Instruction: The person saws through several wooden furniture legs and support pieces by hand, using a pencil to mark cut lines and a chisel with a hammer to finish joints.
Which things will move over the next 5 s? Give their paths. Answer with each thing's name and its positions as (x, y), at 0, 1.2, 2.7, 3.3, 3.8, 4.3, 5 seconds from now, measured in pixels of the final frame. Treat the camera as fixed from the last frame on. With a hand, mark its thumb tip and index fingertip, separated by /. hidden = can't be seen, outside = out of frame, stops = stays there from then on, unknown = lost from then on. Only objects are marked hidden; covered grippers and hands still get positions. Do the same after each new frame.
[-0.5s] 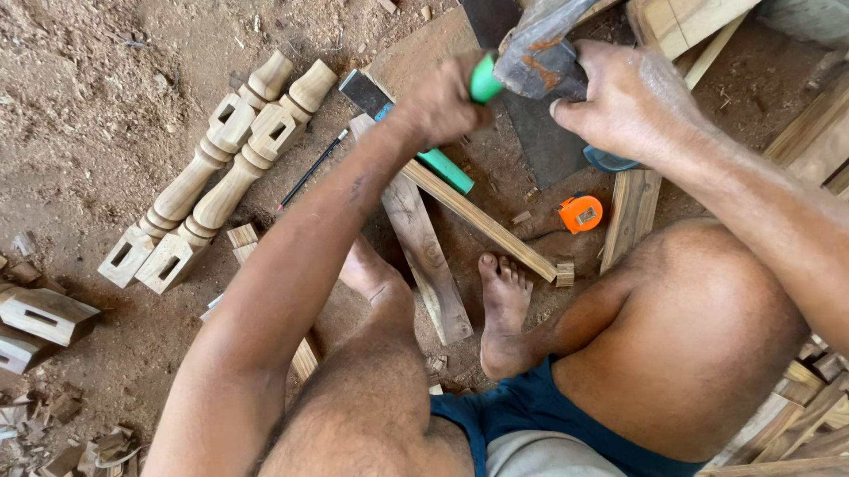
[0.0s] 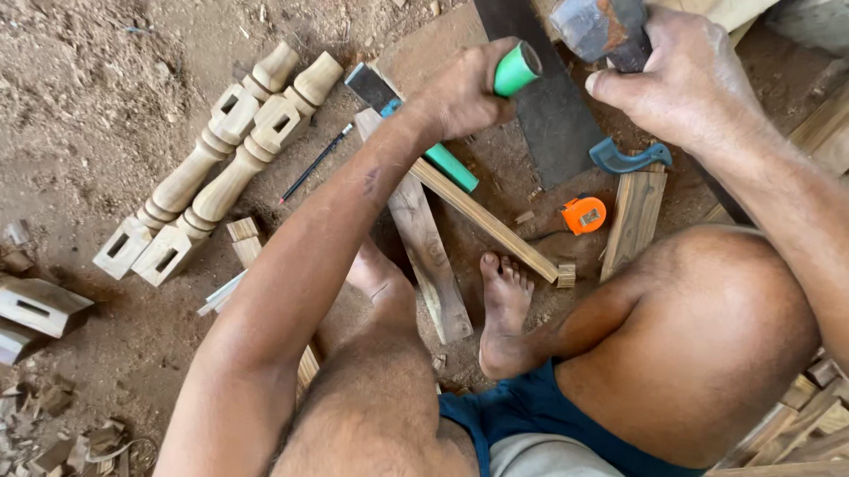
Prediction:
green-handled chisel with metal ring: (508, 76) (364, 154) (312, 153) (590, 125) (661, 152) (592, 148) (295, 147)
adze-style hammer with dark handle: (608, 33) (580, 31) (554, 223) (674, 151) (840, 168) outside (568, 140)
short wooden rail with tenon: (225, 291) (225, 291) hidden (308, 212) (135, 177) (297, 225) (204, 346)
left hand: (503, 109)/(525, 69) (416, 163)/(400, 142) (182, 149)/(249, 30) (299, 216)/(329, 211) (203, 249)/(167, 209) (308, 239)/(297, 207) (275, 221)/(269, 71)
right hand: (596, 84)/(612, 46) (567, 76)/(599, 37) (409, 181)/(442, 142) (721, 34)/(689, 89) outside/(808, 102) (720, 28)/(686, 105) (397, 209)/(422, 149)

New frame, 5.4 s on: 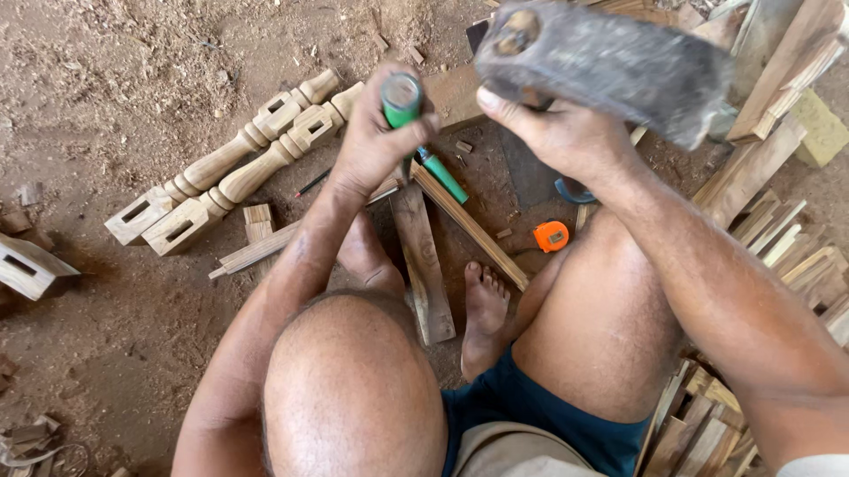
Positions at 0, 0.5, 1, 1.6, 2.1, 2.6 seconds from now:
green-handled chisel with metal ring: (402, 114) (431, 140) (435, 140) (429, 125) (430, 127) (430, 133)
adze-style hammer with dark handle: (590, 73) (648, 43) (654, 40) (633, 43) (540, 64) (518, 91)
left hand: (437, 124)/(423, 95) (445, 161)/(450, 134) (449, 163)/(455, 138) (443, 150)/(445, 132) (448, 154)/(450, 132) (443, 157)/(455, 133)
right hand: (484, 105)/(495, 75) (530, 54)/(544, 46) (533, 51)/(546, 50) (514, 64)/(528, 64) (476, 120)/(490, 86) (475, 132)/(484, 101)

